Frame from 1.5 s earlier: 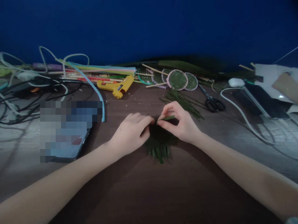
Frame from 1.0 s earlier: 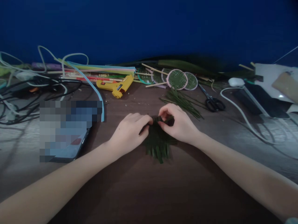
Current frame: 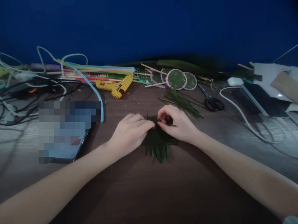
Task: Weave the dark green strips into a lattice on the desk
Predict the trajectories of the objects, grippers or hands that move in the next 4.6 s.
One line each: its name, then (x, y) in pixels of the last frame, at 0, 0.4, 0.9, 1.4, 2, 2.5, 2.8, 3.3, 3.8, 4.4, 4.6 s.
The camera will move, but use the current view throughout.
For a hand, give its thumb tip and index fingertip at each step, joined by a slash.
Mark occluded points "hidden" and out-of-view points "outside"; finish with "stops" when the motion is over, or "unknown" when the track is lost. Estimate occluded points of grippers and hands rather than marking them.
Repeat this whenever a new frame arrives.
left hand: (147, 127)/(152, 128) (148, 127)/(157, 127) (146, 126)/(157, 124) (144, 125)/(155, 125) (143, 124)/(155, 124) (141, 125)/(154, 124) (142, 126)/(156, 122) (145, 129)/(156, 125) (143, 128)/(153, 127) (147, 131)/(156, 130) (149, 132)/(158, 130)
right hand: (161, 123)/(161, 121) (159, 118)/(162, 120) (161, 115)/(159, 120) (162, 122)/(160, 118) (161, 124)/(159, 119) (161, 123)/(161, 124) (159, 126)/(162, 122) (160, 121)/(161, 120) (167, 122)/(163, 127) stops

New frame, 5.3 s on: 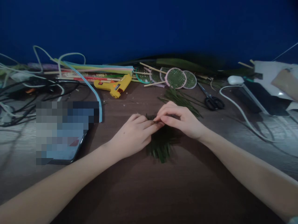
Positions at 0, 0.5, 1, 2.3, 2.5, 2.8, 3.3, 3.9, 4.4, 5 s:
right hand: (160, 120)/(157, 124) (163, 115)/(162, 117) (162, 123)/(162, 118) (161, 124)/(162, 119) (162, 124)/(162, 119) (162, 124)/(163, 122) (164, 125)/(164, 124) (164, 118)/(165, 118) (166, 122)/(166, 121) (163, 117)/(162, 123)

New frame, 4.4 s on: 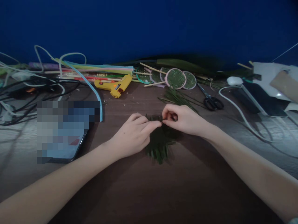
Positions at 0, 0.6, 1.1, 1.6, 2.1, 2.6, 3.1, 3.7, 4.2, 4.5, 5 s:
left hand: (147, 131)/(159, 125) (151, 134)/(166, 126) (148, 131)/(160, 124) (148, 131)/(160, 124) (147, 131)/(160, 124) (147, 132)/(160, 125) (147, 132)/(160, 125) (148, 132)/(160, 124) (148, 131)/(163, 121) (147, 131)/(160, 123) (148, 131)/(160, 123)
right hand: (166, 122)/(166, 120) (163, 116)/(162, 123) (164, 116)/(159, 121) (165, 121)/(165, 118) (164, 122)/(165, 117) (165, 122)/(166, 117) (165, 123)/(165, 118) (172, 120)/(166, 120) (171, 123)/(169, 118) (166, 117)/(168, 117) (167, 122)/(167, 122)

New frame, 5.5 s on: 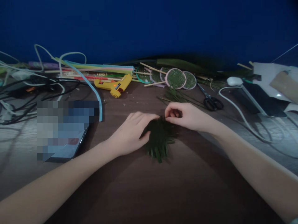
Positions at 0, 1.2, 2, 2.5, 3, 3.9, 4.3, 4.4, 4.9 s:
woven dark green leaf lattice: (158, 136) (155, 130) stops
dark green leaf strip: (161, 118) (154, 116) stops
left hand: (147, 130)/(158, 120) (148, 126)/(144, 121) (148, 126)/(145, 120) stops
right hand: (168, 120)/(168, 119) (160, 123)/(160, 121) (161, 122)/(157, 120) stops

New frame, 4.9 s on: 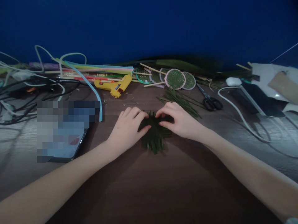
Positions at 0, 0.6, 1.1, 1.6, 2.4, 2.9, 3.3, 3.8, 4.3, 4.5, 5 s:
dark green leaf strip: hidden hidden hidden hidden hidden (177, 99) (177, 100) (180, 92) (166, 105) (164, 105) (162, 106)
left hand: (147, 126)/(145, 119) (148, 126)/(146, 120) (139, 121)/(147, 118) (131, 121)/(144, 116) (147, 125)/(151, 120) (146, 125)/(151, 121) (145, 125)/(151, 121) (142, 123)/(149, 118) (142, 123)/(142, 112) (142, 123)/(140, 110) (140, 120)/(142, 109)
right hand: (161, 123)/(157, 120) (160, 122)/(156, 119) (160, 122)/(155, 119) (160, 122)/(156, 120) (166, 116)/(155, 120) (178, 101)/(178, 99) (178, 100)/(182, 101) (179, 94)/(180, 95) (165, 105)/(166, 109) (164, 106)/(165, 110) (161, 108)/(162, 112)

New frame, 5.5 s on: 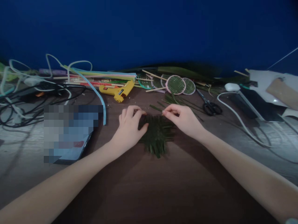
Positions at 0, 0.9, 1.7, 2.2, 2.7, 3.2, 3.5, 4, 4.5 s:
dark green leaf strip: (164, 112) (162, 113) (161, 112) (161, 112) (161, 114) (158, 119) (157, 120) stops
left hand: (145, 123)/(145, 116) (144, 124)/(143, 117) (144, 124)/(143, 118) (145, 124)/(144, 121) (145, 124)/(145, 121) (145, 124)/(145, 121) (144, 125)/(146, 121) (146, 125)/(145, 121) (147, 125)/(144, 126)
right hand: (163, 112)/(164, 117) (162, 114)/(163, 118) (161, 112)/(162, 117) (161, 113)/(162, 118) (161, 114)/(162, 118) (157, 119)/(160, 121) (156, 121)/(161, 121) stops

